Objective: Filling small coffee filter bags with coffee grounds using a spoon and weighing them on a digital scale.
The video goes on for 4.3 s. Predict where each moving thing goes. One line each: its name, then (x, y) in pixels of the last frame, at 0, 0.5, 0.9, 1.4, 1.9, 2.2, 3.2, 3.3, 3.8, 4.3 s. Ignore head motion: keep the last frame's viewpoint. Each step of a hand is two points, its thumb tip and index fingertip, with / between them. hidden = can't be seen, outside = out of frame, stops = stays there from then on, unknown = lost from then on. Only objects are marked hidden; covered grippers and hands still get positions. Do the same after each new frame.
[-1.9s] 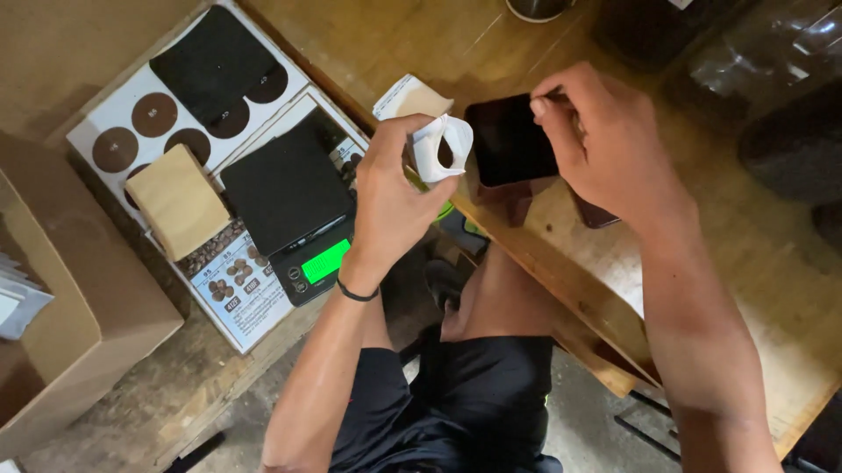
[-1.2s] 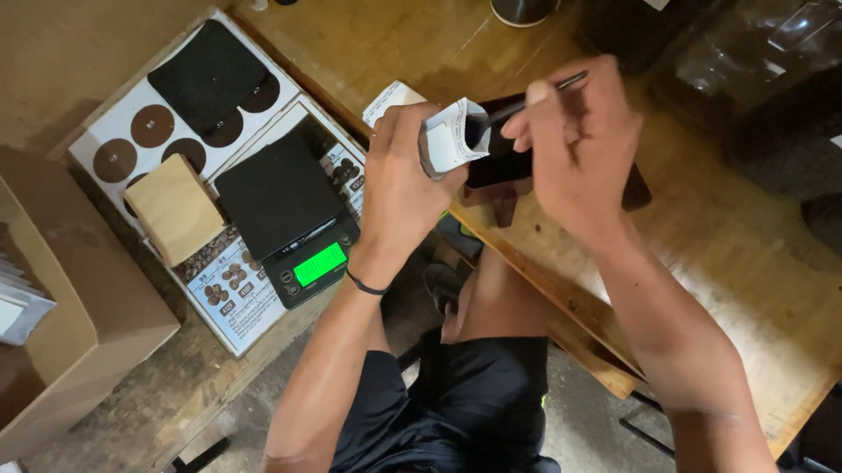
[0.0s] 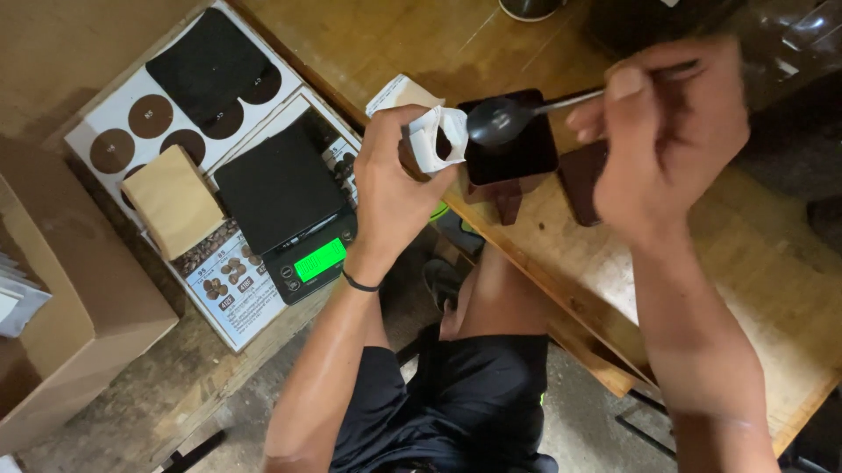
white coffee filter bag: (437, 139) (442, 144) (441, 142) (448, 146) (441, 143) (432, 141) (259, 179) (262, 179) (232, 193) (232, 193)
long black spoon: (574, 99) (539, 104) (603, 74) (524, 116) (567, 86) (539, 106) (526, 104) stops
left hand: (447, 160)/(427, 118) (450, 167)/(433, 119) (451, 165)/(431, 121) (451, 171)/(435, 125) (452, 166)/(431, 123) (449, 156)/(419, 121) (279, 203)/(248, 165) (281, 204)/(250, 161) (195, 177)/(178, 162) (186, 178)/(179, 175)
right hand: (630, 65)/(630, 78) (580, 71)/(580, 82) (671, 32)/(666, 54) (556, 91)/(555, 96) (624, 50)/(626, 60) (544, 86)/(548, 92) (320, 165)/(322, 162) (304, 155)/(307, 157) (303, 148)/(304, 161) (303, 155)/(308, 172)

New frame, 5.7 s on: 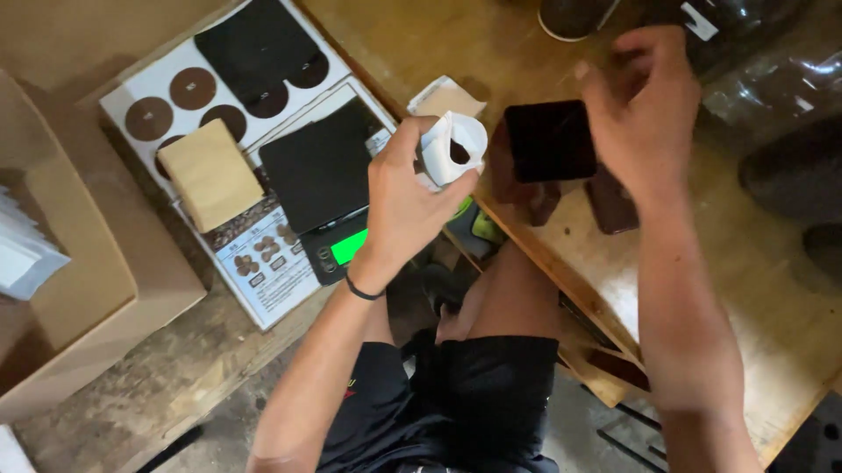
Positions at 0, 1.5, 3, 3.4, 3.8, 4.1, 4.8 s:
white coffee filter bag: (451, 147) (524, 135) (478, 136) (444, 152) (354, 160) (308, 167) (306, 174)
long black spoon: (570, 117) (619, 103) (579, 119) (576, 117) stops
left hand: (469, 169)/(445, 138) (533, 159)/(524, 108) (509, 142)/(481, 120) (465, 169)/(440, 144) (374, 195)/(332, 127) (312, 203)/(283, 153) (254, 166)/(244, 151)
right hand: (589, 69)/(620, 49) (687, 68)/(666, 85) (596, 100)/(595, 115) (587, 94)/(605, 82) (368, 149)/(368, 124) (329, 154)/(333, 138) (359, 127)/(367, 149)

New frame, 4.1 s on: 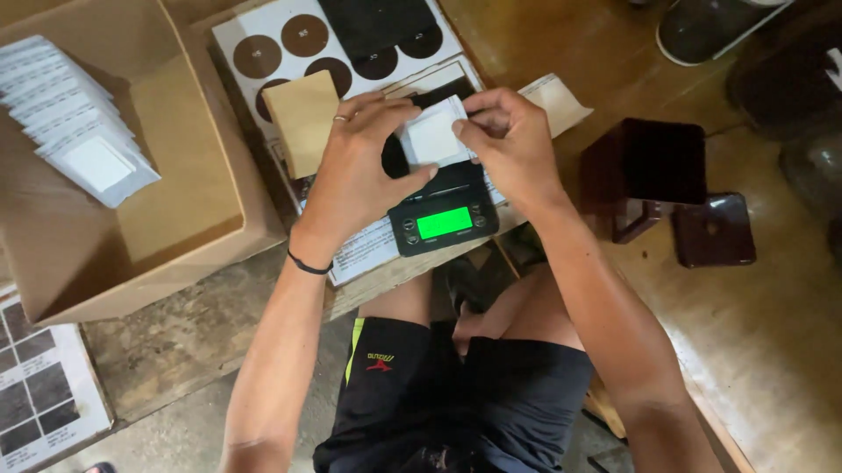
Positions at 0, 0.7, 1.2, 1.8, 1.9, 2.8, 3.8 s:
white coffee filter bag: (435, 134) (431, 141) (431, 141) (429, 142) (424, 135) (381, 129) (312, 125)
left hand: (431, 171)/(419, 115) (386, 122)/(381, 105) (386, 124)/(384, 114) (411, 149)/(402, 136) (407, 140)/(396, 116) (379, 131)/(380, 119) (318, 146)/(306, 109)
right hand: (456, 126)/(462, 111) (490, 105)/(491, 128) (500, 111)/(501, 139) (456, 135)/(461, 142) (448, 127)/(454, 125) (413, 119)/(416, 114) (340, 141)/(346, 117)

